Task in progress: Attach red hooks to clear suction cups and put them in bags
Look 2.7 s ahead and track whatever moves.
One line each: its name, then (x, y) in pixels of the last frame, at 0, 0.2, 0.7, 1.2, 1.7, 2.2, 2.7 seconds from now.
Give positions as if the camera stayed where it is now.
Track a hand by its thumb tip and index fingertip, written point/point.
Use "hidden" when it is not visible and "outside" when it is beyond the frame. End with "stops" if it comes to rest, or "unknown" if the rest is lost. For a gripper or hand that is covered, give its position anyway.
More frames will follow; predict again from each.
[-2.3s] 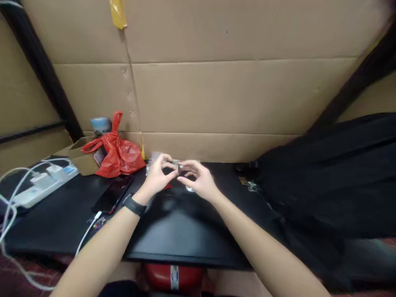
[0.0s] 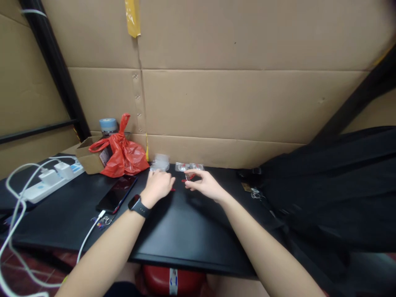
clear suction cup: (186, 177) (188, 176) (193, 173) (202, 170) (201, 184) (208, 189) (201, 187)
small clear plastic bag: hidden (159, 173) (161, 166) (197, 193) (196, 193) (193, 187) (191, 186)
left hand: (174, 178)/(170, 184) (161, 181)/(159, 183) (162, 168)/(163, 168) (189, 188)/(194, 188) (190, 194)/(190, 194) (196, 200)/(193, 186) (193, 197)/(192, 182)
right hand: (184, 183)/(184, 173) (187, 182)/(186, 173) (191, 177)/(190, 170) (197, 173)/(197, 165) (198, 194)/(194, 186) (205, 202)/(206, 194) (196, 197)/(200, 193)

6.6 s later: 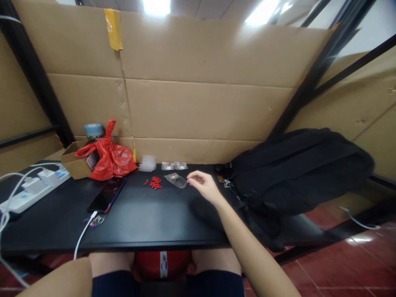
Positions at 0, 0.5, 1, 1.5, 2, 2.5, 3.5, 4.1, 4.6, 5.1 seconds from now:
small clear plastic bag: (176, 180) (176, 179) (175, 177) (173, 177) (172, 175) (172, 172) (180, 161) stops
clear suction cup: hidden hidden hidden hidden hidden hidden (192, 178) (186, 169) (169, 171) (169, 171)
red hook: hidden hidden hidden hidden hidden hidden (147, 181) (154, 171) (167, 171) (167, 171)
right hand: (189, 180)/(188, 180) (187, 181)/(178, 177) (181, 179)/(180, 180) (180, 179)/(180, 178) (177, 180)/(175, 172) (179, 174)/(180, 167) (192, 181)/(190, 173) (187, 174)/(186, 167) (169, 180)/(170, 166) (168, 181)/(171, 169)

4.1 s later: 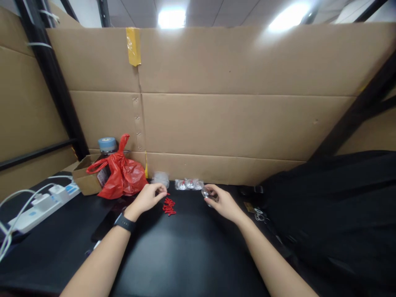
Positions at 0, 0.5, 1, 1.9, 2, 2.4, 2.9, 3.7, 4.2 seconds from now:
clear suction cup: (205, 193) (187, 198) (187, 198) (193, 218) stops
clear suction cup: hidden hidden hidden hidden (210, 202) (212, 200) (197, 194) (190, 199) (190, 197)
red hook: (168, 194) (184, 198) (184, 197) (193, 216) stops
red hook: hidden hidden hidden hidden hidden (179, 208) (183, 200) (187, 202) hidden
left hand: (166, 194)/(167, 196) (184, 200)/(186, 203) (184, 199)/(186, 201) (175, 212)/(173, 209) (177, 216)/(174, 212) (179, 209)/(178, 212) (182, 200)/(183, 202) (185, 201)/(187, 202) (187, 201)/(189, 198)
right hand: (206, 199)/(204, 189) (187, 209)/(187, 191) (184, 210)/(189, 194) (200, 209)/(201, 209) (205, 208)/(204, 202) (212, 205)/(209, 196) (197, 203)/(196, 192) (189, 204)/(189, 204) (193, 205)/(193, 209)

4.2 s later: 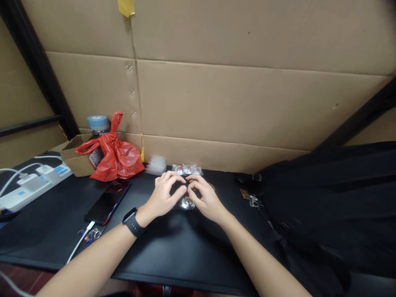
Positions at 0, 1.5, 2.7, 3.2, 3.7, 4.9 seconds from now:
clear suction cup: (187, 203) (183, 188) (192, 181) (205, 175) (207, 195) (194, 200)
clear suction cup: (187, 183) (185, 188) (194, 181) (206, 175) (209, 195) (195, 199)
red hook: (188, 201) (179, 187) (189, 181) hidden hidden hidden
red hook: hidden (189, 187) (198, 183) (210, 178) (211, 197) hidden
small clear plastic bag: hidden hidden hidden (188, 189) (194, 202) (191, 203)
left hand: (183, 187)/(185, 184) (182, 187)/(183, 188) (154, 168)/(154, 166) (182, 185)/(182, 184) (194, 207)/(190, 202) (195, 215)/(193, 195)
right hand: (189, 191)/(189, 195) (187, 189)/(187, 186) (192, 190)/(191, 176) (202, 183)/(203, 170) (207, 205)/(201, 193) (196, 205)/(192, 196)

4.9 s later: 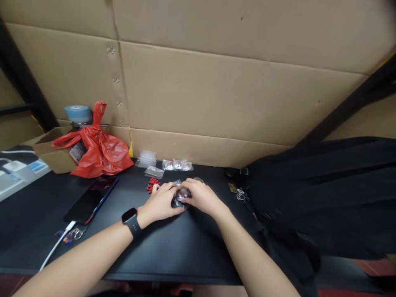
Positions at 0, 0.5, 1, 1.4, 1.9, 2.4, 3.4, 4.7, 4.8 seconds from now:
clear suction cup: (183, 195) (179, 186) (178, 184) (177, 183) (176, 183) (175, 184) hidden (201, 165) (208, 166)
clear suction cup: (184, 194) (180, 186) (178, 184) (177, 183) (176, 183) (175, 184) hidden (201, 165) (208, 166)
small clear plastic bag: (179, 198) (178, 196) (179, 192) (178, 191) (177, 190) (176, 185) (172, 186) (202, 164) (209, 166)
left hand: (183, 209)/(182, 190) (181, 207)/(180, 187) (166, 196)/(176, 191) (164, 193)/(172, 192) (166, 193)/(172, 190) (166, 186)/(167, 188) (164, 190)/(165, 188) (168, 189)/(171, 185) (168, 190)/(172, 187)
right hand: (185, 200)/(181, 191) (180, 190)/(180, 187) (187, 206)/(180, 192) (193, 193)/(180, 192) (187, 194)/(181, 191) (182, 190)/(182, 190) (178, 188)/(174, 181) (204, 168)/(208, 161) (209, 169)/(213, 163)

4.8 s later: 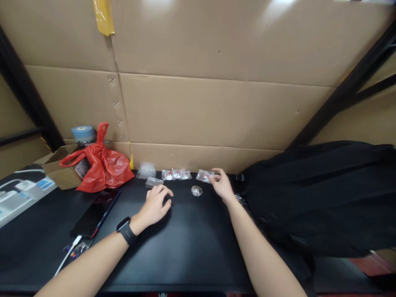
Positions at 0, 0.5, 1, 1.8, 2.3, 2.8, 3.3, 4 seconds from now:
clear suction cup: (197, 191) (197, 191) (196, 191) (198, 190) (181, 189) (183, 187) (184, 188) (172, 194)
red hook: hidden hidden hidden hidden (170, 195) (174, 205) (175, 211) (168, 195)
left hand: (169, 201)/(172, 198) (151, 187)/(152, 187) (149, 188)/(157, 185) (152, 192)/(153, 194) (168, 194)/(167, 197) (171, 207)/(176, 204) (173, 211)/(175, 212) (168, 195)/(169, 192)
right hand: (207, 178)/(211, 172) (206, 180)/(205, 179) (198, 188)/(197, 182) (196, 194)/(195, 189) (180, 196)/(179, 185) (184, 194)/(182, 184) (184, 195)/(182, 186) (172, 205)/(172, 188)

